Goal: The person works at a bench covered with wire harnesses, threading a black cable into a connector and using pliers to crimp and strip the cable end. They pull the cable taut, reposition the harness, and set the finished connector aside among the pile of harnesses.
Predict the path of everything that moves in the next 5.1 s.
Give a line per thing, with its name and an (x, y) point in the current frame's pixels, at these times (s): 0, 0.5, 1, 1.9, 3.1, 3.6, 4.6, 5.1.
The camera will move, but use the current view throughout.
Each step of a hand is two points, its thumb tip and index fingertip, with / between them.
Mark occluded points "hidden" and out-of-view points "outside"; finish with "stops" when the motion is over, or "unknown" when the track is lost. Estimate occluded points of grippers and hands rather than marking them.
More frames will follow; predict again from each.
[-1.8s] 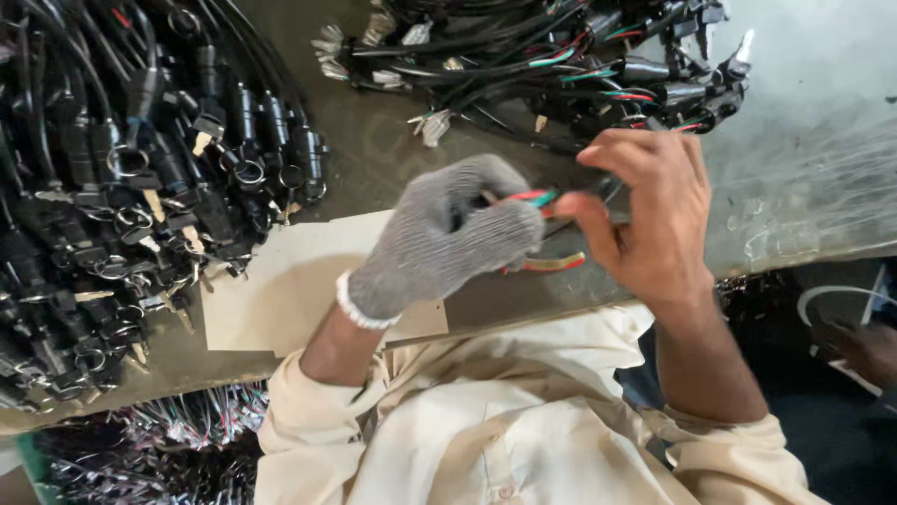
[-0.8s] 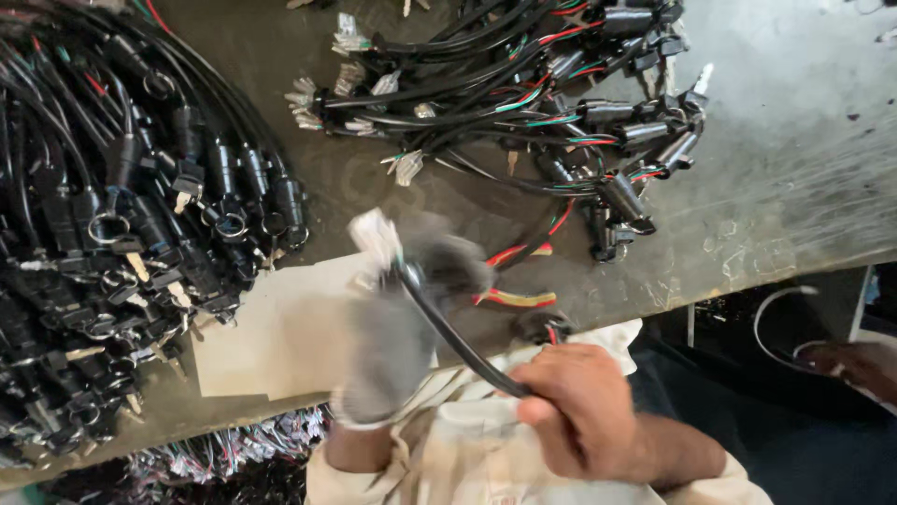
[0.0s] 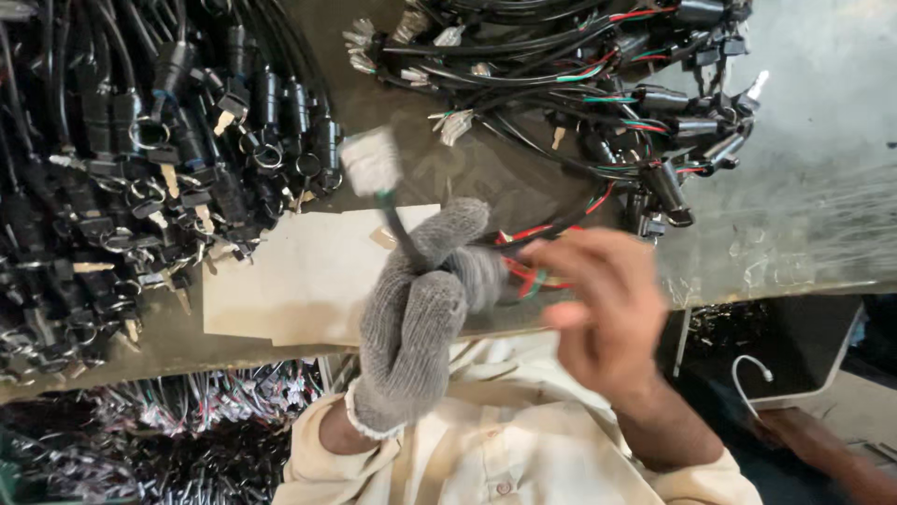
red and yellow pliers: (521, 260) (521, 260) (521, 260) (521, 260) (521, 260) (521, 260) (586, 211) (518, 274)
black key switch harness: (437, 269) (652, 386) (419, 261) (447, 245) (450, 347) (491, 229) (483, 240) (538, 267)
left hand: (475, 293)/(493, 289) (594, 408)/(598, 388) (512, 286)/(507, 255) (521, 296)/(499, 241) (515, 345)/(530, 324) (499, 279)/(505, 232) (441, 287)/(465, 221) (470, 292)/(476, 236)
right hand: (567, 310)/(563, 257) (773, 437)/(804, 326) (505, 318)/(502, 269) (528, 294)/(523, 251) (525, 356)/(478, 311) (526, 325)/(543, 263) (570, 243)/(570, 201) (486, 270)/(523, 255)

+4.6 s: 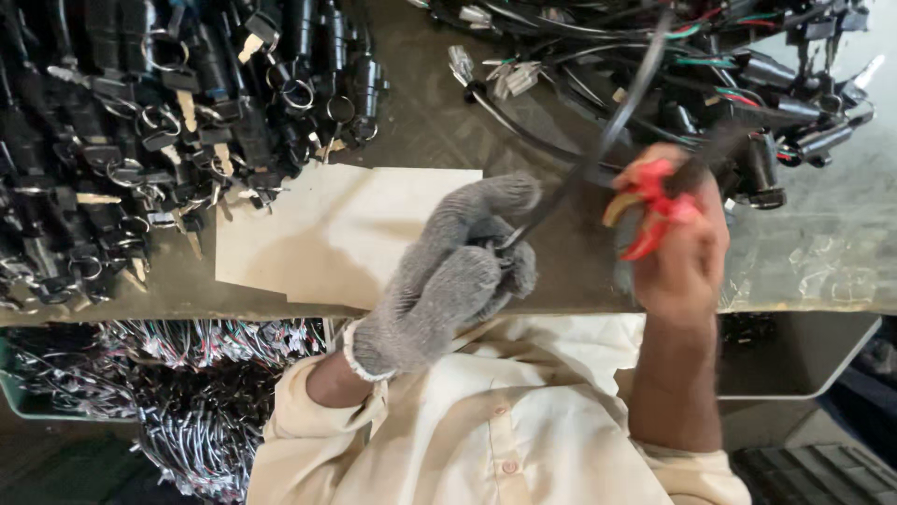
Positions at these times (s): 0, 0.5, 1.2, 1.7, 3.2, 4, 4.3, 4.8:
red and yellow pliers: (664, 194) (571, 253) (564, 250) (573, 260) (591, 234) stops
black key switch harness: (540, 213) (593, 249) (578, 228) (587, 221) hidden hidden hidden hidden
black key switch harness: (575, 159) (575, 159) (575, 159) (575, 159) (709, 108) (525, 423) (508, 326) (761, 445)
left hand: (490, 262)/(517, 189) (514, 268)/(524, 206) (520, 292)/(520, 213) (514, 270)/(522, 214) (575, 256)/(584, 179) (494, 300)/(530, 258) (459, 333)/(495, 309) (647, 416)/(650, 401)
right hand: (626, 225)/(628, 178) (521, 244)/(566, 231) (528, 248)/(553, 231) (549, 263)/(565, 236) (793, 109)/(774, 120) (510, 415)/(496, 377) (507, 325)/(513, 313) outside

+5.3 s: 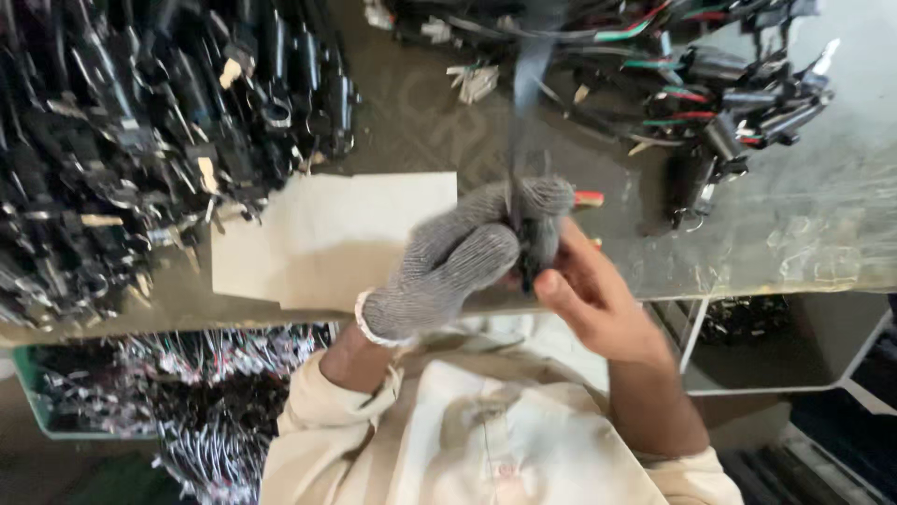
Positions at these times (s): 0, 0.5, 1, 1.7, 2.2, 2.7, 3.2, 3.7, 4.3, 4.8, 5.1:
red and yellow pliers: (582, 201) (582, 201) (582, 201) (582, 201) (582, 201) (529, 228) (560, 245) (548, 252) (553, 264) (560, 284) (537, 255)
black key switch harness: (519, 196) (443, 265) (484, 211) (496, 213) (505, 213) (500, 190) (579, 244) (567, 218) (568, 220) (578, 302) (556, 213)
left hand: (519, 245)/(536, 222) (529, 285)/(510, 235) (534, 278)/(531, 219) (536, 293)/(550, 233) (530, 286)/(538, 260) (474, 247)/(487, 216) (534, 312)/(546, 255) (525, 297)/(515, 212) (492, 275)/(506, 212) (516, 357)/(546, 263) (506, 272)/(504, 185)
right hand: (579, 244)/(549, 201) (551, 275)/(556, 236) (551, 269)/(548, 225) (529, 271)/(495, 246) (538, 295)/(528, 243) (517, 255)/(556, 203) (542, 252)/(561, 223) (533, 264)/(541, 229) (541, 264)/(559, 240) (504, 271)/(541, 256) (523, 259)/(538, 233)

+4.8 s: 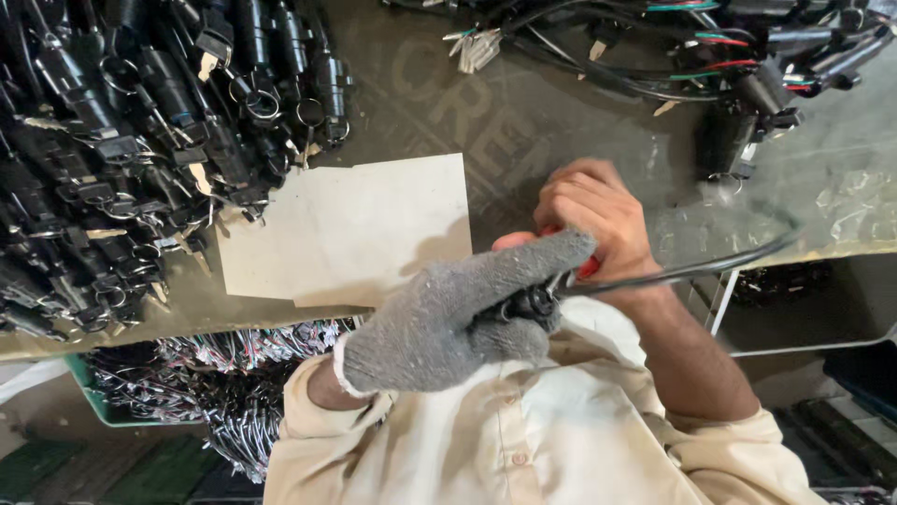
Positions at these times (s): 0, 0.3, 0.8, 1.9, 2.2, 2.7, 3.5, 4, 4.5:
red and yellow pliers: (582, 264) (554, 231) (570, 158) stops
black key switch harness: (603, 286) (575, 189) hidden hidden hidden hidden hidden hidden hidden
black key switch harness: hidden hidden hidden (545, 163) (659, 178) (680, 209) (687, 398) (484, 144) (444, 242)
left hand: (536, 346)/(565, 242) (521, 255)/(512, 160) (325, 144)/(176, 82) (575, 277)/(563, 226) (590, 276)/(573, 242) (560, 305)/(556, 224) (650, 401)/(655, 374) (506, 202)/(524, 168) (513, 263)/(497, 226)
right hand: (519, 251)/(559, 233) (540, 235)/(555, 206) (625, 64)/(659, 8) (603, 175)/(522, 168) (745, 132)/(667, 175) (650, 221)/(596, 240) outside/(809, 482) (607, 213)/(649, 56) (547, 245)/(571, 196)

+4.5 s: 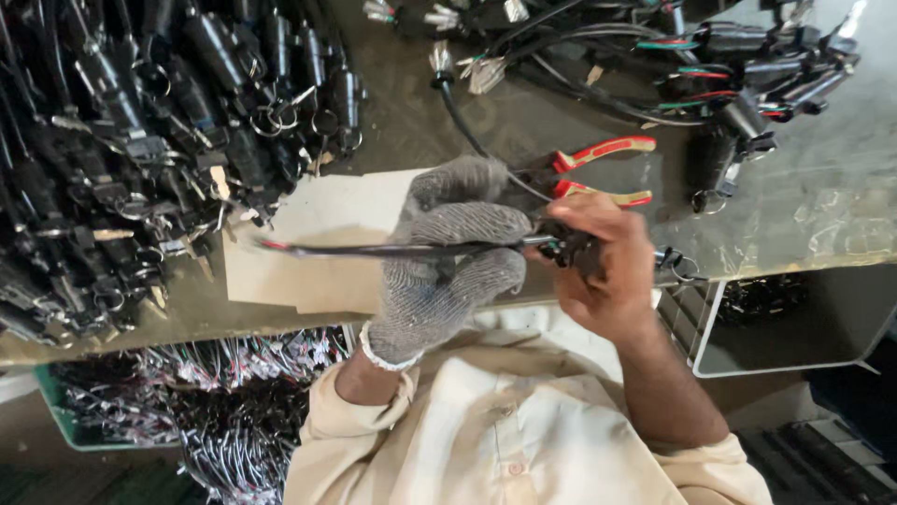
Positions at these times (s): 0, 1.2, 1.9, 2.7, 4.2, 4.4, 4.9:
red and yellow pliers: (569, 174) (569, 174) (569, 174) (569, 174) (568, 242) (572, 245) (571, 263)
black key switch harness: (448, 251) (457, 232) (419, 249) (398, 184) (585, 218) (586, 230) (595, 212)
black key switch harness: (526, 185) (526, 185) (526, 185) (531, 192) (571, 25) stops
left hand: (517, 271)/(502, 234) (537, 259)/(534, 212) (533, 319)/(551, 266) (436, 248)/(444, 210) (533, 322)/(543, 240) (532, 329)/(535, 235) (513, 284)/(517, 212)
right hand: (545, 257)/(569, 211) (548, 257)/(538, 221) (530, 300)/(488, 268) (556, 240)/(583, 214) (520, 240)/(570, 219) (524, 245)/(565, 218) (547, 258)/(573, 232)

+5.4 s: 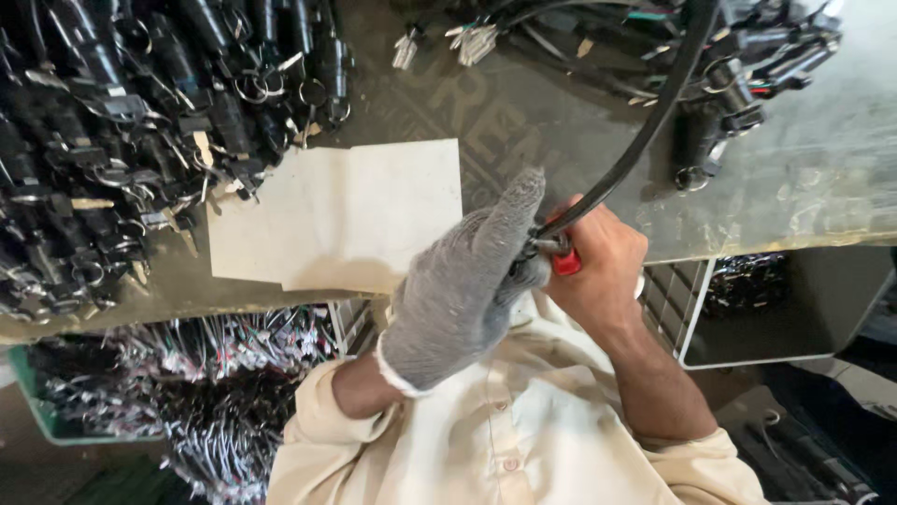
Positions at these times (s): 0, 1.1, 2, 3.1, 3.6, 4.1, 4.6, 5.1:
red and yellow pliers: (561, 252) (576, 149) stops
black key switch harness: (554, 4) (554, 4) (616, 216) (656, 290) (519, 179) (447, 209) (436, 189) (466, 168)
left hand: (522, 272)/(521, 190) (327, 76)/(273, 9) (526, 270)/(533, 254) (603, 332)/(605, 326) (494, 213)/(531, 200) (520, 227)/(510, 189) (525, 223)/(499, 185) (540, 237)/(542, 177)
right hand: (539, 252)/(552, 221) (659, 46)/outside (632, 231)/(578, 251) (887, 260)/(808, 315) (678, 187)/(631, 130) (542, 221)/(546, 173) (543, 228)/(536, 178) (537, 230)/(518, 226)

